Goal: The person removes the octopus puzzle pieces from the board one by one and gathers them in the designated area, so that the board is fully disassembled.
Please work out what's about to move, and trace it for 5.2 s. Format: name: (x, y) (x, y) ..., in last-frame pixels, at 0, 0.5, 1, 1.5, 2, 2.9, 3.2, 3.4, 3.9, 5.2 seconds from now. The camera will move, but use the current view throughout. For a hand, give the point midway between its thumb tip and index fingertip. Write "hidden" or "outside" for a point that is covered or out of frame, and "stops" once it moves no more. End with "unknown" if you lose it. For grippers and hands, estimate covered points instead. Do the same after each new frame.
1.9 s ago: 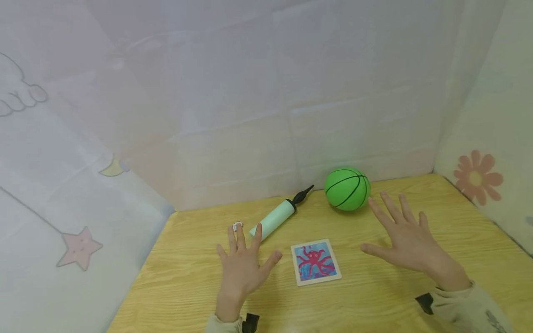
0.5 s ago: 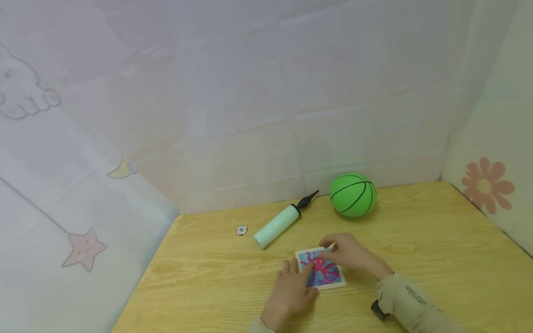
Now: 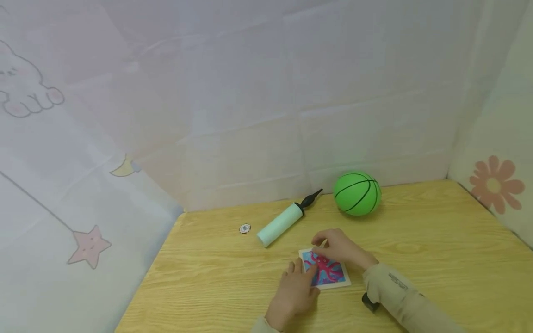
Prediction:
blue and pink puzzle piece: (308, 256) (308, 256) (308, 256) (308, 256) (308, 256) (308, 256) (307, 257) (307, 256) (307, 255) (338, 245)
right hand: (306, 248) (299, 247) (299, 251) (299, 253) (299, 252) (300, 253) (300, 252) (300, 252) (300, 252) (329, 241)

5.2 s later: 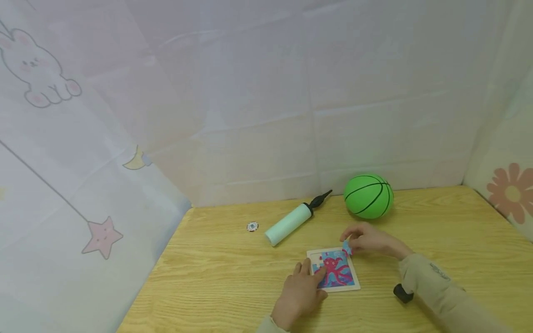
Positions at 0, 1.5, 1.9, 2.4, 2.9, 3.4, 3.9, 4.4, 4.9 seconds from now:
blue and pink puzzle piece: (347, 247) (371, 245) (370, 246) stops
right hand: (338, 242) (362, 242) (360, 242) (359, 243) (358, 242) (341, 240) (322, 246) (314, 247) (314, 252)

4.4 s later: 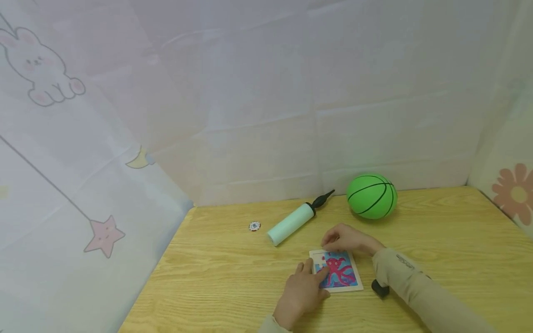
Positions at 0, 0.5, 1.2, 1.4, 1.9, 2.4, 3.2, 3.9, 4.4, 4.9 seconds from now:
blue and pink puzzle piece: (331, 256) (331, 256) (331, 256) (331, 259) (330, 258) (329, 255) (343, 248) (374, 247) (395, 246) (399, 247)
right hand: (317, 247) (317, 252) (317, 257) (316, 256) (316, 255) (317, 254) (333, 248) (363, 247) (382, 245) (388, 246)

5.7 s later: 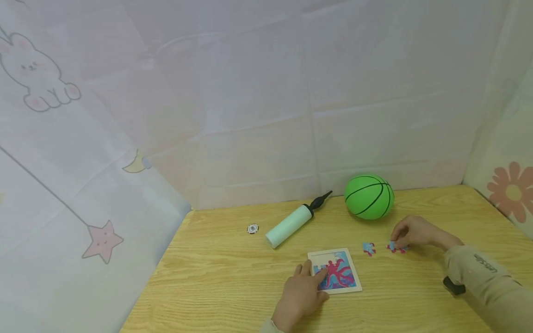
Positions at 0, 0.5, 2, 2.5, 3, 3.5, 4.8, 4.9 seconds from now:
blue and pink puzzle piece: (341, 256) (341, 256) (341, 256) (341, 256) (341, 256) (342, 260) (345, 254) (351, 252)
right hand: (387, 245) (383, 242) (326, 255) (327, 256) (330, 258) (330, 259) (337, 250) (341, 248)

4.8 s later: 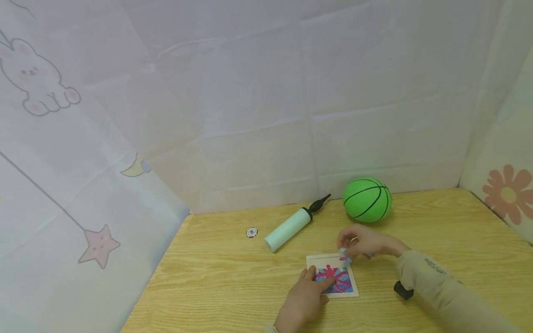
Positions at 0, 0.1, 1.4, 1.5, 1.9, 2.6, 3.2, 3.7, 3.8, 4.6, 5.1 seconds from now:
blue and pink puzzle piece: (345, 256) (351, 255) (421, 250) stops
right hand: (336, 253) (341, 251) (409, 245) (410, 245) (412, 245) (406, 240) (336, 251) (309, 264) (307, 265) (306, 268) (306, 269)

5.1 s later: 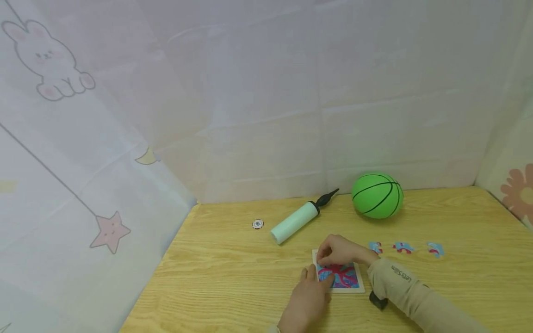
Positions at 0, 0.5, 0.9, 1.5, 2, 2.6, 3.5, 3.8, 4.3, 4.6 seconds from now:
blue and pink puzzle piece: (323, 269) (323, 269) (324, 268) (325, 261) (353, 255) (375, 264) (382, 270) stops
left hand: (325, 287) (326, 288) (325, 287) (327, 287) (326, 286) (326, 287) (326, 287) (326, 286) (329, 288) (334, 294)
right hand: (312, 263) (313, 263) (314, 263) (315, 255) (340, 250) (362, 257) (369, 263) (368, 263) (351, 258) (334, 259)

